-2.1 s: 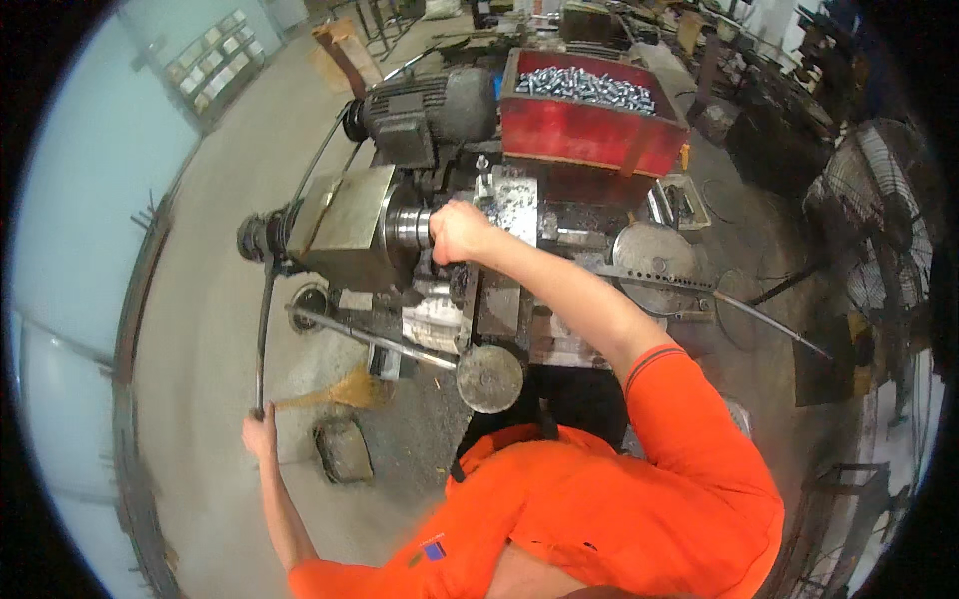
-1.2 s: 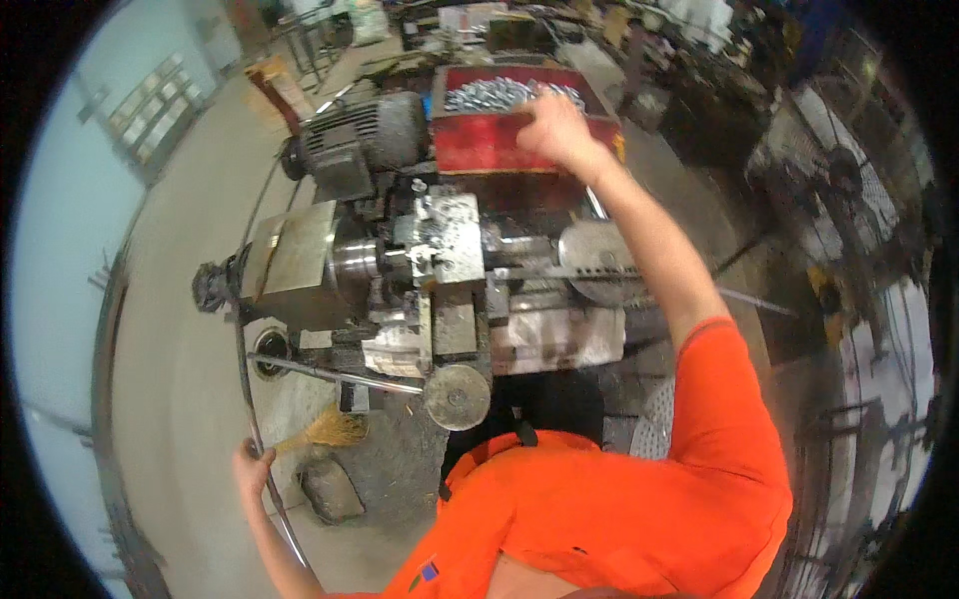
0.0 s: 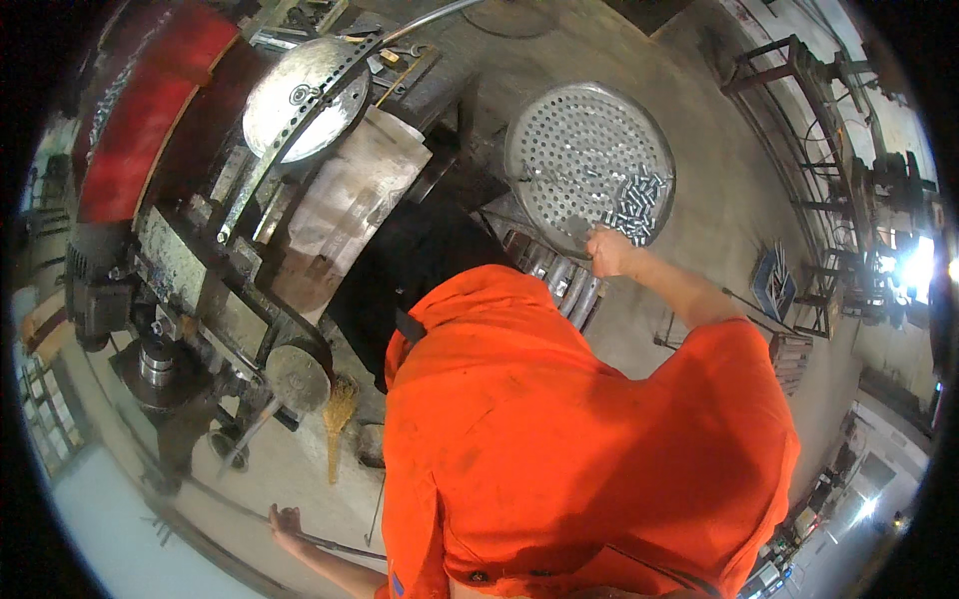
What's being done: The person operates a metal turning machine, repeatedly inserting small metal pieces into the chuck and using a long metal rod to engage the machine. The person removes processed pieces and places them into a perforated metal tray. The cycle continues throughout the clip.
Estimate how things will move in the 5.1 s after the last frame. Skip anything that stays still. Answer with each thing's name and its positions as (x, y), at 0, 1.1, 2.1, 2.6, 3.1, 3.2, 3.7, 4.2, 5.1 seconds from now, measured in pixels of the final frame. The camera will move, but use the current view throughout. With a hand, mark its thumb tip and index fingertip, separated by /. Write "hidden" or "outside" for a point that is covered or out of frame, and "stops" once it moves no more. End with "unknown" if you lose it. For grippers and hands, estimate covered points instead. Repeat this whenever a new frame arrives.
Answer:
long curved metal lever rod: (237, 508) (266, 488) (293, 495) (266, 513) stops
steel lever with large disc and perforated link: (442, 10) (442, 10) (442, 10) (442, 10) outside outside (473, 131) (456, 149) (497, 2)
small shiny metal piece: (596, 231) (221, 288) (163, 314) (164, 333) stops
left hand: (271, 508)/(274, 505) (313, 511)/(312, 513) (343, 539)/(338, 541) (285, 523)/(282, 526) (292, 419)/(286, 422) (281, 430)/(273, 435) (235, 443)/(234, 441) (237, 438)/(246, 435) (300, 381)/(302, 394)
right hand: (599, 265)/(597, 255) (268, 276)/(237, 295) (173, 315)/(171, 301) (176, 316)/(166, 312) (431, 24)/(420, 12) (505, 5)/outside (530, 166)/(531, 150) (520, 184)/(520, 170) (492, 155)/(483, 130)

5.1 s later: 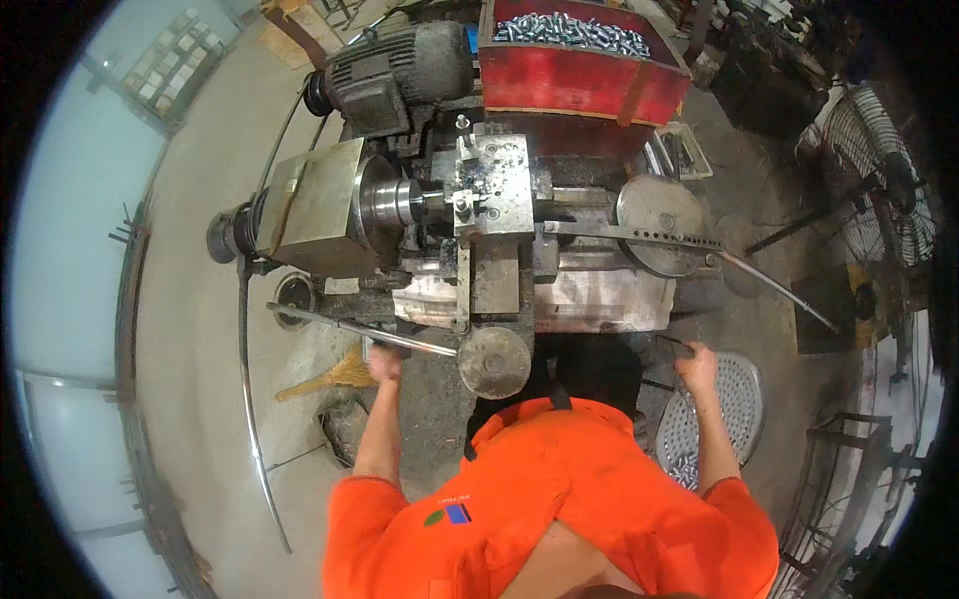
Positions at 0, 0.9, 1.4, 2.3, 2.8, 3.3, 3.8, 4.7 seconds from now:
long curved metal lever rod: (244, 361) (246, 365) (272, 348) (223, 329) (240, 330) (246, 362) stops
small shiny metal piece: (435, 201) (415, 205) (520, 88) hidden hidden hidden hidden hidden
small shiny metal piece: hidden hidden hidden hidden (686, 438) (492, 311) (455, 320) (447, 195)
left hand: (391, 337)/(378, 344) (239, 415)/(243, 425) (299, 422)/(294, 424) (269, 381)/(272, 380) (275, 389)/(278, 389) (360, 333)/(379, 330) (448, 311)/(457, 322) (270, 412)/(261, 394)
right hand: (684, 359)/(691, 339) (428, 224)/(429, 209) (535, 124)/(533, 103) (669, 476)/(670, 470) (673, 443)/(675, 441) (553, 357)/(502, 326) (491, 356)/(462, 335) (462, 213)/(462, 202)

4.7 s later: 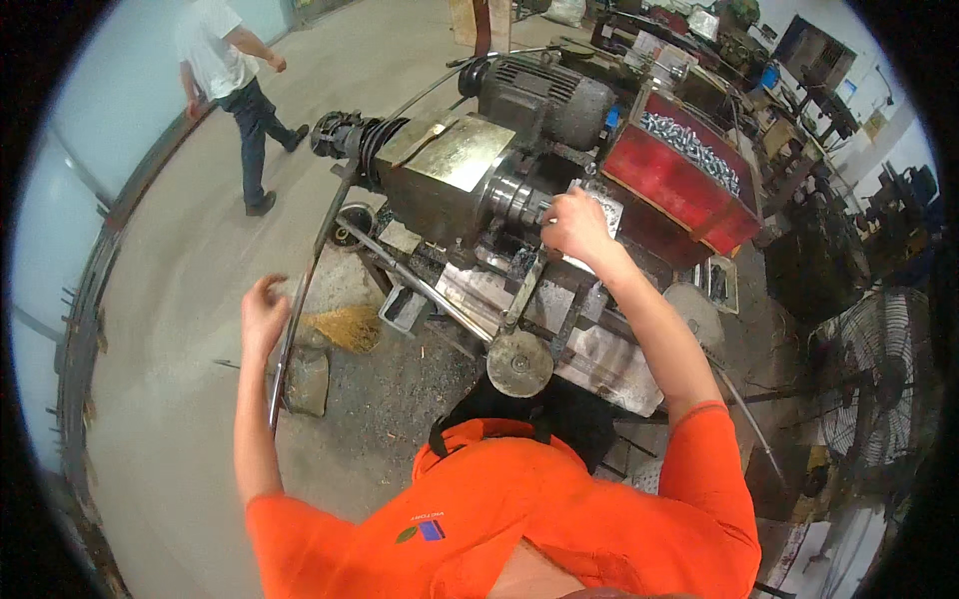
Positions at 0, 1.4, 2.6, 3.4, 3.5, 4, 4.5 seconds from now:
steel lever with large disc and perforated link: (752, 421) (752, 421) (660, 434) (750, 432) (753, 430) (760, 426) (760, 426)
left hand: (283, 302)/(284, 282) (343, 294)/(335, 285) (374, 244)/(371, 246) (381, 243)/(384, 257) (367, 255)/(370, 265) (408, 312)/(393, 311) (331, 298)/(327, 292)
right hand: (550, 235)/(552, 227) (582, 269)/(576, 244) (633, 476)/(636, 472) (738, 428)/(760, 417) (724, 418)/(751, 404) (684, 397)/(694, 374) (521, 418)/(481, 386)

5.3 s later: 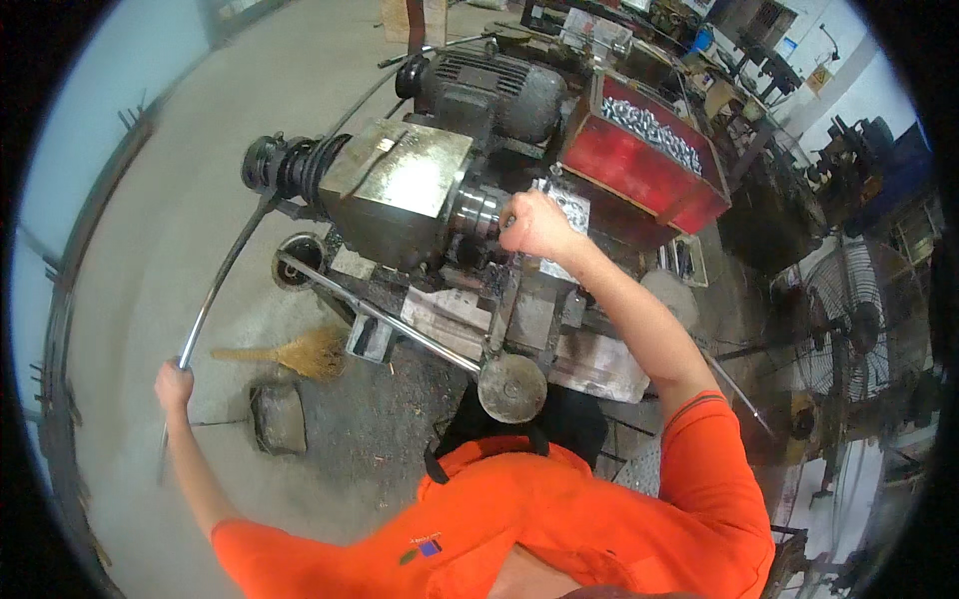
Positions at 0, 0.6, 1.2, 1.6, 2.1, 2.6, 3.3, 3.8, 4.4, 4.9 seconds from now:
long curved metal lever rod: (214, 288) (241, 307) (277, 296) (269, 328) (269, 328) (269, 328) (269, 328) (269, 328) (262, 331) (226, 319)
small shiny metal piece: (508, 220) (492, 217) (677, 133) hidden hidden hidden hidden hidden hidden hidden
small shiny metal piece: hidden hidden hidden hidden hidden hidden hidden (595, 257) (491, 212) (505, 213)
left hand: (183, 369)/(180, 362) (237, 397)/(226, 400) (307, 347)/(295, 337) (423, 307)/(417, 299) (394, 284)/(383, 277) (384, 290)/(377, 287) (419, 296)/(415, 290) (283, 300)/(278, 288) (266, 414)/(250, 406) (216, 393)/(210, 395)
right hand: (514, 233)/(509, 227) (494, 238)/(496, 228) (659, 183)/(661, 147) (679, 427)/(685, 417) (638, 517)/(636, 520) (605, 513)/(608, 513) (627, 493)/(626, 497) (610, 301)/(598, 276) (495, 231)/(494, 223) (507, 230)/(513, 227)

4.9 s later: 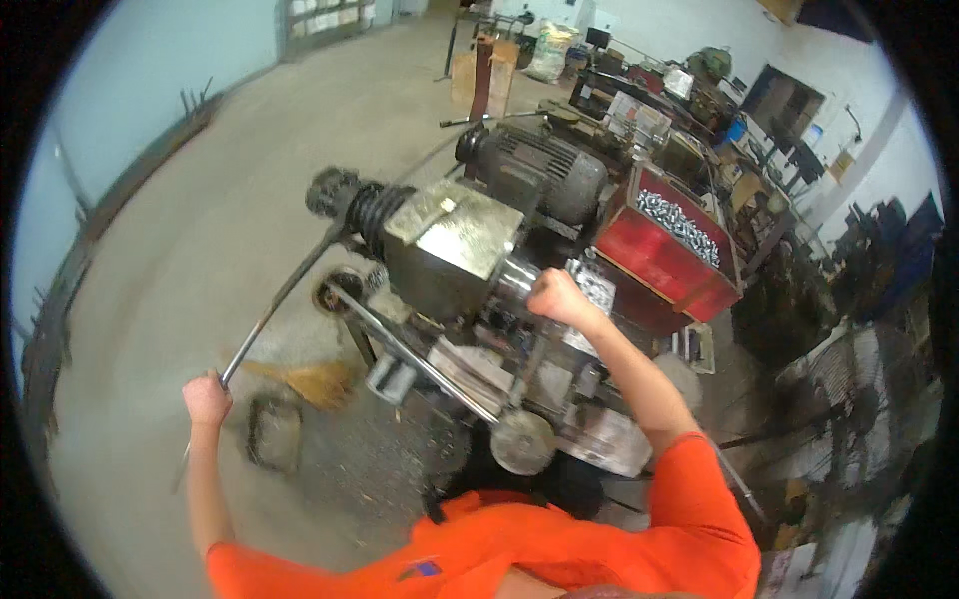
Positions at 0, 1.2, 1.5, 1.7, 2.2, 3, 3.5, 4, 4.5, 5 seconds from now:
long curved metal lever rod: (261, 322) (271, 318) (271, 318) (271, 318) (271, 318) (271, 318) (271, 318) (280, 304) (314, 314) (309, 341)
straight steel lever with round hub: (414, 358) (414, 358) (395, 352) stops
steel lever with large disc and perforated link: (734, 476) (729, 476) (679, 502) (660, 496) (674, 494) (739, 481) stops
small shiny metal piece: (538, 286) (524, 290) (524, 290) (524, 290) (524, 290) (524, 290) (524, 290) (517, 284) (688, 230) hidden
left hand: (231, 387)/(224, 387) (353, 342)/(344, 334) (368, 306)/(363, 313) (360, 307)/(357, 309) (362, 311)/(354, 324) (386, 375)/(364, 375) (378, 388)/(363, 377) (235, 365)/(235, 387) (305, 379)/(290, 368) (438, 352)/(448, 345)
right hand: (538, 301)/(543, 299) (720, 485)/(727, 478) (665, 532)/(675, 527) (626, 541)/(629, 535) (648, 534)/(654, 530) (625, 507)/(635, 492) (653, 398)/(658, 375) (516, 309)/(517, 297) (658, 273)/(664, 248) (651, 568)/(658, 562)

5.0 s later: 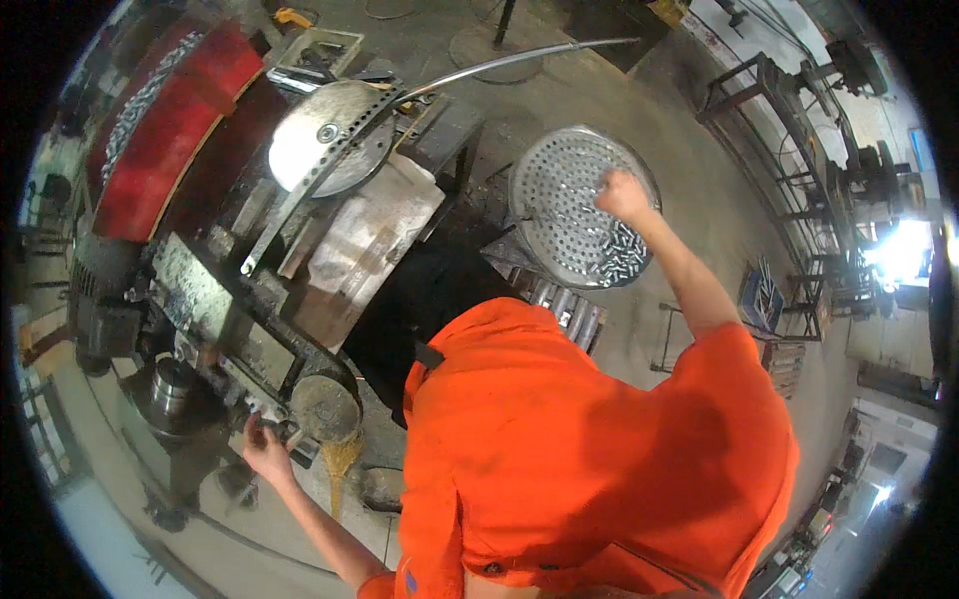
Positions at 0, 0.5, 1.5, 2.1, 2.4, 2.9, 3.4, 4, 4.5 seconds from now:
long curved metal lever rod: (255, 544) (255, 544) (255, 544) (255, 544) (255, 544) (280, 535) (264, 560) stops
straight steel lever with round hub: (289, 445) (289, 445) (289, 445) (289, 445) (289, 445) (289, 445) (289, 445) (289, 445) (271, 461)
steel lever with large disc and perforated link: (517, 57) (517, 57) (517, 57) (517, 57) (517, 57) (517, 57) (517, 57) (520, 65) (516, 124)
steel tool block carriage: (190, 288) (190, 288) (190, 288) (190, 288) (190, 288) (190, 288) (190, 288) (190, 288) (179, 315)
small shiny metal piece: hidden hidden (274, 363) (204, 348) (187, 323) (190, 322) (191, 322) (193, 340) (193, 340)
left hand: (264, 426)/(256, 414) (274, 419)/(267, 411) (251, 402)/(271, 401) (236, 452)/(222, 436) (289, 580)/(270, 575) (360, 557)/(354, 559) (312, 583)/(301, 586) (303, 458)/(294, 460) (239, 476)/(251, 471)
right hand: (599, 199)/(596, 184) (583, 223)/(586, 215) (304, 398)/(280, 408) (228, 373)/(214, 376) (192, 348)/(189, 340) (195, 348)/(193, 340) (197, 346)/(189, 347) (456, 95)/(435, 73) (542, 140)/(546, 125)

